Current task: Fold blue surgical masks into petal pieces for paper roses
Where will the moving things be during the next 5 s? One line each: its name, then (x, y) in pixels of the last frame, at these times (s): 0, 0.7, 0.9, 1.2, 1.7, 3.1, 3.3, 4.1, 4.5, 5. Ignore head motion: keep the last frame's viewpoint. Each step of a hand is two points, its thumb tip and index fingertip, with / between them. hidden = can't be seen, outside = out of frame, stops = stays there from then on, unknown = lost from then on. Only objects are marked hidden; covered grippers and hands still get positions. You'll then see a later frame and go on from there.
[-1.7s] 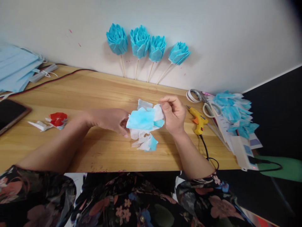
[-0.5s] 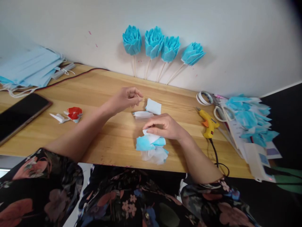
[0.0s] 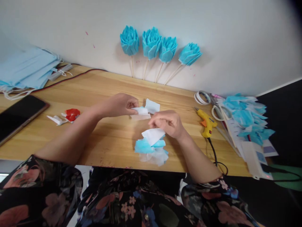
bunch of blue and white mask pieces: (150, 141) (148, 133) stops
left hand: (136, 113)/(135, 112) (145, 109)/(142, 108) (149, 113)/(146, 111) (150, 103)/(146, 106) (150, 106)/(145, 106) (151, 108)/(146, 111) (149, 104)/(145, 109) (152, 102)/(143, 108) (149, 106)/(144, 109) (149, 102)/(143, 106)
right hand: (154, 120)/(149, 126) (151, 112)/(149, 113) (154, 107)/(153, 112) (157, 106)/(156, 110) (154, 109)/(153, 108) (155, 110)/(154, 114) (155, 110)/(154, 114) (160, 104)/(159, 108) (158, 106)/(157, 110) (162, 101)/(158, 105)

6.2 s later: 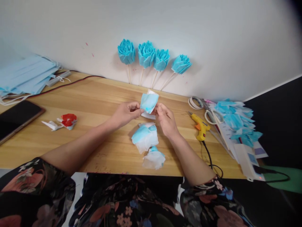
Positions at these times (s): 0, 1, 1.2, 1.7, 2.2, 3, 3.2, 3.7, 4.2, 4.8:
small blue and white mask square: (149, 102) (148, 104) (145, 105) (145, 107) (152, 103) (140, 111) (142, 112) (150, 109) (153, 110) (148, 115)
left hand: (145, 111)/(139, 114) (141, 99)/(139, 110) (144, 104)/(138, 109) (144, 107)/(138, 111) (152, 125)/(158, 121) (144, 109)/(141, 97) (145, 110)/(143, 98) (142, 108)/(141, 98) (133, 95)/(135, 95) (144, 112)/(145, 102)
right hand: (156, 107)/(150, 108) (151, 111)/(150, 106) (149, 112)/(147, 108) (153, 107)/(149, 110) (155, 106)/(154, 109) (151, 110)/(150, 101) (139, 121)/(143, 99) (159, 104)/(162, 95) (160, 105)/(162, 96) (156, 110)/(153, 101)

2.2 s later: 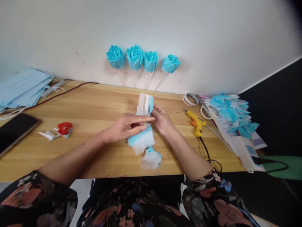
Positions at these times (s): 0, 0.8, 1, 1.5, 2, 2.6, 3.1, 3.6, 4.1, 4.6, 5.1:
small blue and white mask square: (145, 105) (134, 113) (136, 114) (144, 111) (147, 111) (142, 116) (144, 111) (133, 115) (137, 117) (143, 111) (141, 111)
left hand: (146, 126)/(151, 122) (138, 111)/(134, 99) (139, 111)/(136, 101) (135, 110)/(134, 100) (125, 98)/(128, 98) (139, 113)/(139, 104) (136, 110)/(136, 100) (133, 108)/(135, 98) (137, 111)/(138, 102) (138, 110)/(139, 102) (142, 116)/(138, 97)
right hand: (148, 107)/(148, 110) (144, 111)/(143, 103) (133, 123)/(135, 102) (152, 104)/(154, 95) (153, 105)/(154, 97) (149, 111)/(145, 102) (155, 106)/(154, 96) (151, 107)/(148, 103) (143, 113)/(144, 115) (149, 106)/(151, 109) (148, 108)/(149, 110)

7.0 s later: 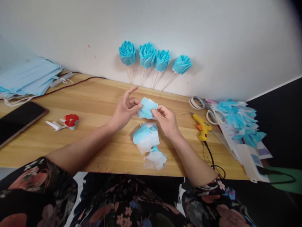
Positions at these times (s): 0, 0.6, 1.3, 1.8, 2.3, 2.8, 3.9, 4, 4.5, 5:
left hand: (143, 105)/(139, 86) (145, 108)/(141, 89) (144, 104)/(142, 92) (145, 108)/(143, 92) (143, 105)/(140, 91) (142, 104)/(139, 89) (142, 102)/(139, 87) (142, 103)/(138, 87) (141, 105)/(137, 85) (138, 95)/(144, 94)
right hand: (152, 110)/(154, 115) (150, 111)/(150, 114) (157, 105)/(157, 112) (161, 105)/(151, 108) (153, 109)/(152, 114) (154, 109)/(152, 113) (152, 110)/(153, 114) (152, 110)/(153, 114) (155, 109)/(155, 112) (156, 110)/(150, 108)

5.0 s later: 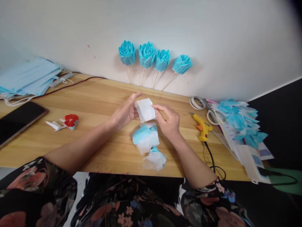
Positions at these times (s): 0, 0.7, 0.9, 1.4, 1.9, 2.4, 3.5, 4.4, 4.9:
small blue and white mask square: (145, 110) (146, 113) (147, 112) (148, 109) (148, 109) (152, 105) (148, 108) (147, 109) (149, 113)
left hand: (137, 95)/(143, 94) (148, 114)/(149, 95) (146, 111)/(147, 95) (143, 106)/(143, 93) (142, 104)/(140, 90) (138, 97)/(138, 101) (145, 110)/(138, 113) (145, 106)/(140, 107) (148, 112)/(143, 113)
right hand: (156, 110)/(150, 108) (152, 110)/(150, 108) (155, 108)/(153, 111) (160, 105)/(155, 105) (154, 109)/(154, 110) (160, 106)/(159, 107) (159, 105)/(153, 103) (153, 109)/(152, 111) (159, 105)/(153, 102)

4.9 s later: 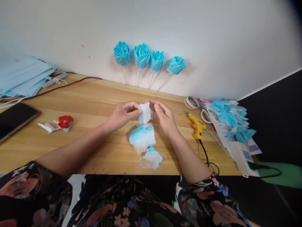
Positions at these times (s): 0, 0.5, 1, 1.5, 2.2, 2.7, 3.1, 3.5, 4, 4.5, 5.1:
small blue and white mask square: (145, 113) (147, 112) (146, 114) (145, 113) (141, 111) (142, 109) (144, 108) (142, 107) (144, 110) (139, 106) (137, 109)
left hand: (144, 112)/(139, 113) (142, 105)/(142, 110) (143, 108)/(141, 110) (141, 102)/(139, 107) (142, 109)/(138, 111) (139, 103)/(132, 113) (140, 101)/(133, 113) (143, 112)/(135, 116) (141, 110)/(134, 115) stops
right hand: (155, 105)/(149, 102) (154, 107)/(153, 107) (153, 108)/(151, 109) (153, 107)/(152, 109) (152, 108)/(149, 101) (149, 109)/(149, 109) (151, 108)/(150, 109) (152, 108)/(151, 109) (151, 107)/(151, 109) (151, 110)/(148, 100) (154, 109)/(150, 101)

